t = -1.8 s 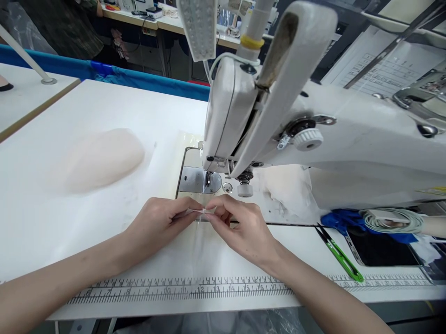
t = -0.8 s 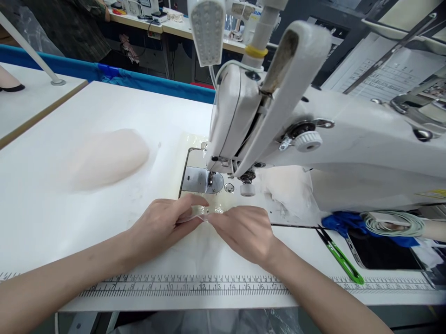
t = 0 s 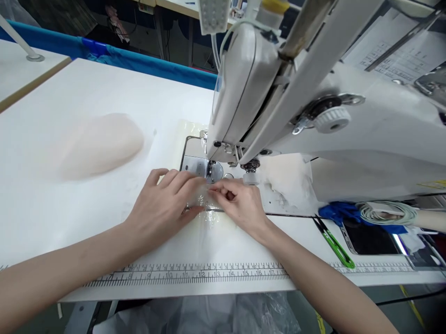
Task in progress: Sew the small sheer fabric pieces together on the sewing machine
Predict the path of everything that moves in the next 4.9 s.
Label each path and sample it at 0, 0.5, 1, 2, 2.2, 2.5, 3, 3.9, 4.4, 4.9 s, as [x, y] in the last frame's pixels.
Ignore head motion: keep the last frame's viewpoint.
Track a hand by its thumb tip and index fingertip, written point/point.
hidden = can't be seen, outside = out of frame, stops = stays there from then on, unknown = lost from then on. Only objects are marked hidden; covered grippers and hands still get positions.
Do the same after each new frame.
small sheer fabric piece: [203, 198] [207, 199] [212, 197] [213, 193] [213, 192] [213, 190] [211, 194] [210, 198] [211, 191] [210, 185]
left hand: [200, 198]/[203, 183] [205, 216]/[211, 204] [205, 202]/[216, 188] [206, 197]/[214, 183] [206, 197]/[213, 181] [207, 196]/[212, 179] [186, 214]/[196, 216] [204, 202]/[208, 202] [199, 214]/[213, 204] [199, 191]/[217, 182]
right hand: [214, 191]/[209, 194] [208, 190]/[201, 182] [220, 193]/[216, 185] [221, 187]/[219, 181] [222, 187]/[219, 180] [222, 185]/[220, 180] [226, 209]/[227, 218] [223, 199]/[215, 202] [222, 203]/[217, 209] [222, 186]/[215, 188]

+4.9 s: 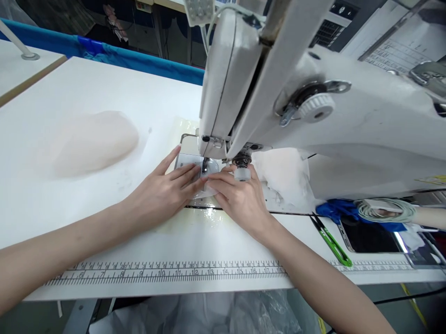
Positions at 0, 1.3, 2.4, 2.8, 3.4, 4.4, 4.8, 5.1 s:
small sheer fabric piece: [205, 182] [205, 180] [203, 172] [202, 169] [200, 174] [204, 183] [207, 187] [207, 186]
left hand: [194, 188]/[212, 179] [192, 193]/[206, 183] [191, 185]/[203, 178] [192, 182]/[204, 177] [197, 189]/[182, 184] [198, 188]/[205, 182] [201, 201]/[206, 177] [202, 200]/[207, 178]

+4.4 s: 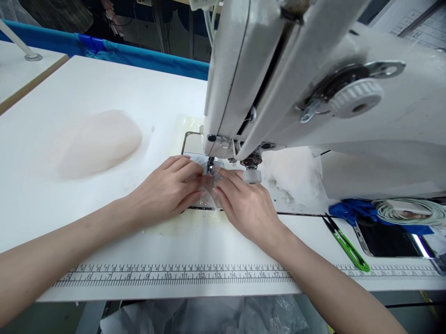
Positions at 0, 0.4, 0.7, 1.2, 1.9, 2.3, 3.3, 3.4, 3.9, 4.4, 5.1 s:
small sheer fabric piece: [208, 184] [212, 187] [212, 187] [212, 187] [208, 185] [208, 183] [207, 177] [207, 174] [206, 167] [205, 163] [203, 189]
left hand: [202, 190]/[209, 182] [206, 202]/[210, 178] [207, 202]/[211, 178] [208, 202]/[212, 177] [194, 200]/[207, 190] [194, 199]/[209, 191] [200, 196]/[207, 182] [201, 194]/[207, 177] [203, 194]/[208, 174] [203, 182]/[207, 163] [191, 194]/[185, 193]
right hand: [218, 187]/[219, 190] [220, 184]/[217, 181] [219, 184]/[218, 184] [218, 186]/[215, 179] [221, 194]/[214, 201] [222, 194]/[213, 198] [213, 193]/[210, 186] [214, 190]/[211, 183] [214, 188]/[212, 177] [216, 186]/[216, 176] [218, 187]/[214, 182]

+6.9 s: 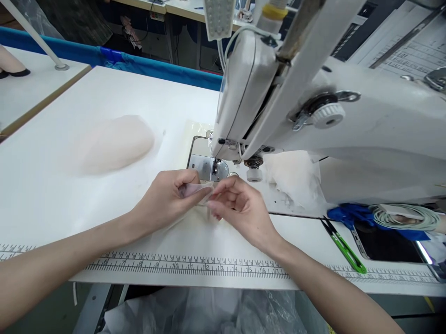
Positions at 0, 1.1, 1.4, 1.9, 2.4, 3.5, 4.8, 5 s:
small sheer fabric piece: [200, 195] [203, 196] [203, 197] [205, 195] [206, 195] [205, 196] [205, 193] [209, 191]
left hand: [207, 188]/[179, 198] [204, 191]/[194, 190] [202, 190]/[209, 188] [205, 187]/[210, 186] [203, 188]/[212, 186] [207, 190]/[202, 193] [202, 197]/[204, 178] [204, 194]/[213, 187]
right hand: [208, 202]/[219, 194] [215, 191]/[216, 192] [212, 195]/[215, 194] [216, 193]/[215, 191] [217, 195]/[215, 191] [218, 194]/[212, 191] [218, 190]/[214, 195] [219, 187]/[216, 192]

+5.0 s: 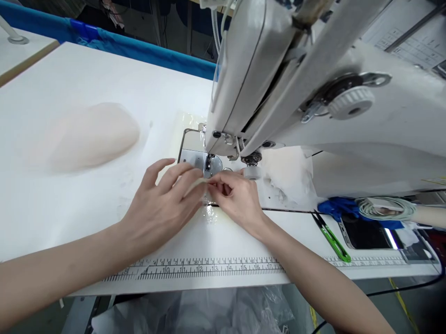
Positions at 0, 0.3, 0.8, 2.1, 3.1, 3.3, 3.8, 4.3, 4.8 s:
small sheer fabric piece: [202, 188] [201, 188] [206, 188] [207, 186] [202, 182] [201, 181] [202, 176] [208, 180] [207, 170]
left hand: [197, 192]/[207, 184] [195, 202]/[210, 194] [200, 195]/[211, 184] [199, 188]/[213, 178] [183, 198]/[189, 202] [183, 175]/[194, 183] [200, 181]/[206, 182] [196, 193]/[212, 187] [198, 182]/[212, 177]
right hand: [213, 184]/[209, 189] [211, 180]/[212, 186] [216, 181]/[212, 177] [229, 183]/[214, 177] [220, 186]/[212, 192] [220, 182]/[213, 184] [217, 179]/[214, 182] [224, 186]/[216, 194] [226, 178]/[215, 185]

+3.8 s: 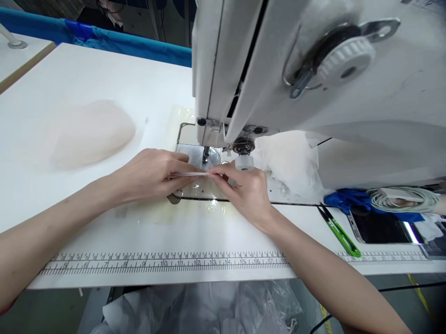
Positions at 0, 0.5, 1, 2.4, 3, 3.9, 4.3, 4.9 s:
small sheer fabric piece: [198, 170] [204, 173] [203, 164] [200, 156] [202, 154] [200, 164] [202, 169] [206, 165]
left hand: [195, 175]/[203, 177] [191, 188]/[208, 181] [193, 176]/[208, 171] [192, 176]/[206, 168] [192, 175]/[208, 167] [180, 169]/[196, 165] [181, 168]/[202, 165] [185, 178]/[206, 171]
right hand: [212, 172]/[211, 176] [220, 179]/[213, 188] [223, 171]/[213, 179] [226, 172]/[211, 165] [228, 172]/[213, 172] [207, 185]/[198, 187] [222, 178]/[209, 178] [211, 171]/[213, 163]

